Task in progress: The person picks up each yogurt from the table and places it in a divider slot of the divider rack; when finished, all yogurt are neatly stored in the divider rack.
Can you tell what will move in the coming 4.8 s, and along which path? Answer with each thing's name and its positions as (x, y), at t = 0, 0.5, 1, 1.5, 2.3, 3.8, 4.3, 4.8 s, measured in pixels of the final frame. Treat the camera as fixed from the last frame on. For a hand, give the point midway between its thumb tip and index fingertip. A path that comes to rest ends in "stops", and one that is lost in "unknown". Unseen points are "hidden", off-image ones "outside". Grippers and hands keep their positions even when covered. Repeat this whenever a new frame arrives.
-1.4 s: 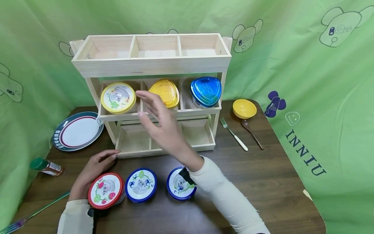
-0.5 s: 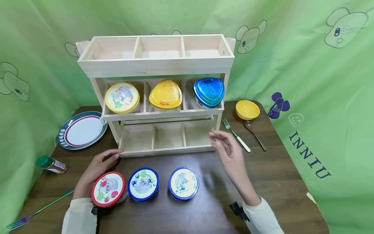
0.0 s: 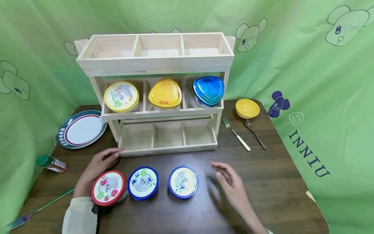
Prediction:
blue-lidded blueberry yogurt cup: (183, 182) (183, 182) (183, 182) (184, 184) (224, 167) (207, 136) (201, 129) (199, 130)
right hand: (218, 170) (197, 182) (190, 183) (192, 184) (235, 169) (219, 137) (210, 130) (208, 131)

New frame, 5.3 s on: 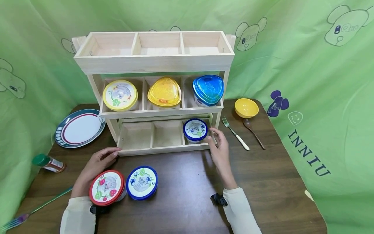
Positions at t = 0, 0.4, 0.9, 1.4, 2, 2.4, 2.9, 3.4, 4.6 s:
blue-lidded blueberry yogurt cup: (142, 183) (142, 183) (142, 183) (142, 183) (142, 183) (141, 185) (155, 184) (185, 169) (181, 136)
right hand: (212, 133) (223, 138) (193, 150) (162, 168) (149, 180) (147, 183) (163, 180) (194, 168) (190, 135)

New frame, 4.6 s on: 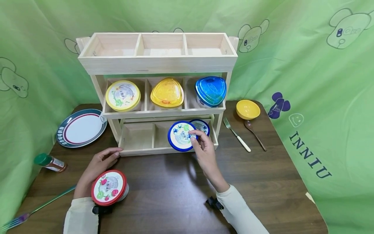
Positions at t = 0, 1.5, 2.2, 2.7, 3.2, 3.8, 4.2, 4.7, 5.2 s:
blue-lidded blueberry yogurt cup: (182, 136) (169, 131) stops
red-lidded strawberry yogurt cup: (109, 188) (109, 188) (109, 188) (109, 188) (109, 188) (109, 187) (109, 188) (123, 188) (146, 178)
right hand: (192, 136) (175, 133) (168, 141) (148, 158) (129, 173) (117, 188) (117, 189) (131, 185) (156, 176)

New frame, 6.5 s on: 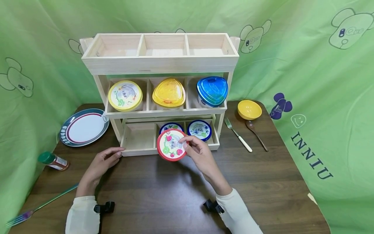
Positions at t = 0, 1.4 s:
red-lidded strawberry yogurt cup: (173, 145) (137, 134)
right hand: (184, 144) (145, 135)

